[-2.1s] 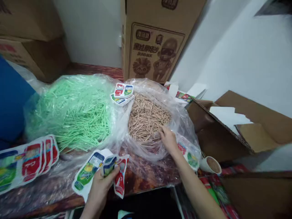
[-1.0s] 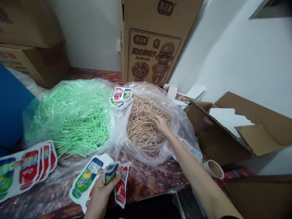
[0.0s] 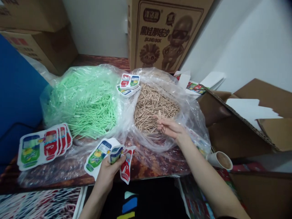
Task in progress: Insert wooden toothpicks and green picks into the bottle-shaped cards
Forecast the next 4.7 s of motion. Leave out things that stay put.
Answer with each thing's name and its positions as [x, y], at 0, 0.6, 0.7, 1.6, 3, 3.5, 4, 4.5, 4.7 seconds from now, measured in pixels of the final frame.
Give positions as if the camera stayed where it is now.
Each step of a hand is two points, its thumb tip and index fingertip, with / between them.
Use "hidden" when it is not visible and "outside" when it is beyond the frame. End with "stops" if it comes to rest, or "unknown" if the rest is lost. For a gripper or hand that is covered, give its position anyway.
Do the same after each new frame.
bunch of wooden toothpicks: [161, 122] [161, 133] [165, 132] [166, 127] [145, 151] [145, 151] [146, 151] [142, 137] [133, 134]
right hand: [160, 122]/[157, 117] [158, 133]/[157, 132] [161, 131]/[160, 131] [163, 125]/[162, 127] [142, 151]/[138, 153] [142, 151]/[138, 153] [142, 150]/[138, 152] [144, 129]/[141, 130] [134, 123]/[133, 125]

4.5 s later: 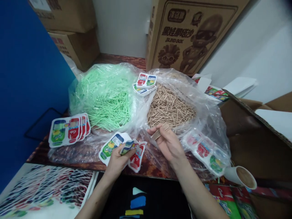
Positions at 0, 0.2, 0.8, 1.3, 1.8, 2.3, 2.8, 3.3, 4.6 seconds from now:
green and red bottle-shaped card pouch: [133, 152] [134, 153] [135, 148] [128, 146] [105, 145] [67, 129] stops
bunch of wooden toothpicks: [156, 135] [148, 131] [144, 134] [134, 139] hidden hidden hidden hidden hidden
bunch of green picks: hidden hidden hidden hidden hidden hidden hidden [112, 114] [129, 133]
left hand: [135, 151]/[133, 151] [136, 152]/[135, 152] [135, 147]/[135, 147] [128, 145]/[129, 145] [97, 141]/[97, 140] [62, 127]/[59, 129] [64, 128]/[49, 123] [61, 130]/[44, 125] [129, 129]/[131, 118]
right hand: [159, 127]/[156, 129] [151, 121]/[150, 123] [141, 137]/[137, 133] [137, 138]/[133, 138] [119, 139]/[113, 133] [116, 123]/[115, 125] [107, 125]/[109, 119] [112, 116]/[112, 116] [122, 137]/[126, 142]

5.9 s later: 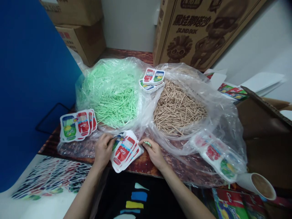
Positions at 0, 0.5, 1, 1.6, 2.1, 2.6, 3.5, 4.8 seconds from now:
green and red bottle-shaped card pouch: [122, 149] [119, 147] [122, 146] [109, 143] [119, 149] [125, 154] [131, 150] [133, 149]
bunch of green picks: [148, 144] [147, 144] [148, 144] [148, 144] [148, 144] [135, 115] [132, 119] hidden
left hand: [115, 138]/[116, 141] [110, 138]/[113, 135] [113, 138]/[114, 138] [105, 136]/[105, 136] [111, 140]/[112, 141] [119, 142]/[119, 145] [125, 138]/[126, 141] [136, 148]/[134, 147]
right hand: [143, 143]/[139, 145] [143, 143]/[139, 145] [143, 143]/[138, 145] [143, 143]/[139, 145] [143, 143]/[139, 145] [133, 118]/[134, 119] [131, 109]/[132, 113] [141, 142]/[136, 139]

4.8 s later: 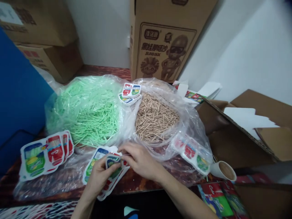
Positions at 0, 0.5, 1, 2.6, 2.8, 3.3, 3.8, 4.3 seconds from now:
green and red bottle-shaped card pouch: [115, 167] [129, 167] [131, 165] [127, 166] [127, 166] [126, 166] [126, 166] [124, 168]
left hand: [119, 164]/[117, 164] [129, 164]/[128, 167] [137, 165]/[134, 166] [130, 165]/[129, 167] [130, 166]/[129, 167] [130, 165]/[129, 167] [130, 166]/[130, 166] [128, 166]/[128, 167]
right hand: [122, 157]/[117, 155] [133, 157]/[134, 162] [134, 157]/[140, 166] [160, 138]/[157, 140] [162, 136]/[157, 137] [164, 129]/[163, 128] [162, 124]/[161, 126] [158, 117]/[160, 118]

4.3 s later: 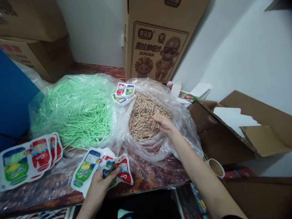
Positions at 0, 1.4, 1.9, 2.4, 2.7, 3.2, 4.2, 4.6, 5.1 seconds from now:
green and red bottle-shaped card pouch: [116, 170] [120, 169] [129, 174] [109, 171] [108, 169] [109, 169] [111, 170] [111, 171] [121, 170]
bunch of wooden toothpicks: [156, 122] [140, 156] [141, 153] [139, 161] [139, 160] [138, 160] [138, 161] [138, 160] [131, 145]
left hand: [120, 169]/[120, 169] [125, 169]/[124, 165] [132, 172]/[132, 170] [111, 166]/[108, 161] [111, 165]/[108, 160] [111, 166]/[109, 159] [116, 166]/[112, 161] [115, 169]/[114, 162] [124, 168]/[122, 171]
right hand: [151, 117]/[153, 118] [139, 155]/[138, 156] [139, 153]/[137, 153] [133, 160]/[131, 162] [134, 160]/[131, 162] [134, 160]/[131, 162] [133, 160]/[131, 164] [133, 160]/[131, 162] [129, 137]/[128, 143]

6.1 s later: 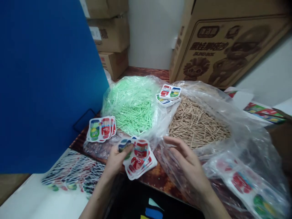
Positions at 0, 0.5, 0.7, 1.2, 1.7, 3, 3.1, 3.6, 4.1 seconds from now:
green and red bottle-shaped card pouch: [134, 151] [100, 127] stops
bunch of green picks: hidden hidden hidden hidden hidden [149, 125] [148, 132] [146, 129] [146, 115]
left hand: [132, 146]/[131, 146] [100, 122]/[92, 116] [100, 123]/[91, 116] [116, 137]/[116, 133] [121, 141]/[123, 138] [130, 140]/[130, 135] [134, 136]/[132, 128] [138, 138]/[138, 132] [130, 146]/[127, 140]
right hand: [169, 150]/[164, 142] [150, 162]/[146, 163] [149, 156]/[146, 158] [141, 124]/[142, 123] [142, 122]/[140, 121] [145, 121]/[144, 121] [144, 132]/[144, 132] [142, 131]/[145, 132] [144, 117]/[145, 117]

